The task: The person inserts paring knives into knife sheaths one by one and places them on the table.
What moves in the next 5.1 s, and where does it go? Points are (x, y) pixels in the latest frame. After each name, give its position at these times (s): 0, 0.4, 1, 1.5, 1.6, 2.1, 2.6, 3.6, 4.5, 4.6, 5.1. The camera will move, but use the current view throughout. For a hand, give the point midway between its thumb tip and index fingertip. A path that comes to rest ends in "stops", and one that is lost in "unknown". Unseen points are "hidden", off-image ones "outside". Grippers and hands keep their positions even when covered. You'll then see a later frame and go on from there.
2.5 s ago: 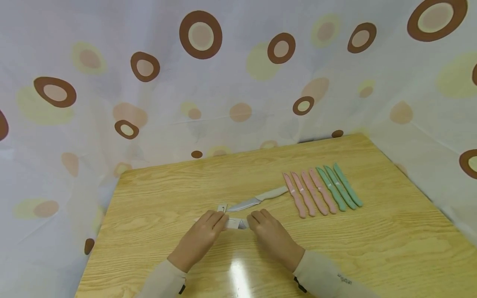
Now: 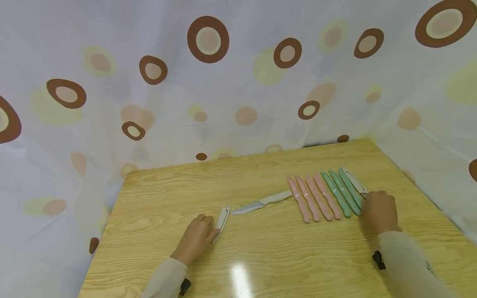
cream knife sheath: (221, 223) (223, 221) (225, 218) (221, 215) (221, 214) (221, 208) (218, 210) (219, 210) stops
cream-handled paring knife: (262, 203) (262, 203) (262, 203) (262, 203) (262, 203) (262, 203) (263, 202) (272, 194) (274, 213) stops
left hand: (223, 221) (228, 218) (228, 222) (225, 219) (226, 215) (225, 207) (223, 210) stops
right hand: (366, 203) (326, 216) (314, 225) (309, 229) (308, 228) (293, 213) (274, 199) (280, 195) (284, 212) stops

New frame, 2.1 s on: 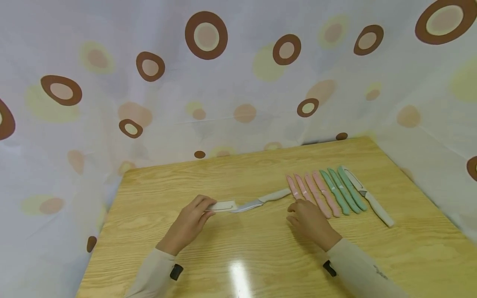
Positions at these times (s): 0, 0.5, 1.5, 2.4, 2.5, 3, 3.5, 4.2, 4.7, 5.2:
cream knife sheath: (219, 207) (218, 210) (220, 211) (218, 210) (218, 211) (220, 211) (221, 216) (232, 216) (261, 211) (367, 177)
cream-handled paring knife: (261, 201) (262, 201) (271, 192) (273, 212) (273, 212) (274, 208) (277, 208) (253, 216) (285, 213) (384, 193)
left hand: (223, 206) (221, 209) (222, 209) (220, 209) (220, 210) (222, 210) (224, 214) (233, 214) (228, 217) (217, 223)
right hand: (292, 212) (272, 197) (278, 193) (283, 210) (283, 210) (284, 207) (291, 205) (265, 211) (295, 213) (386, 201)

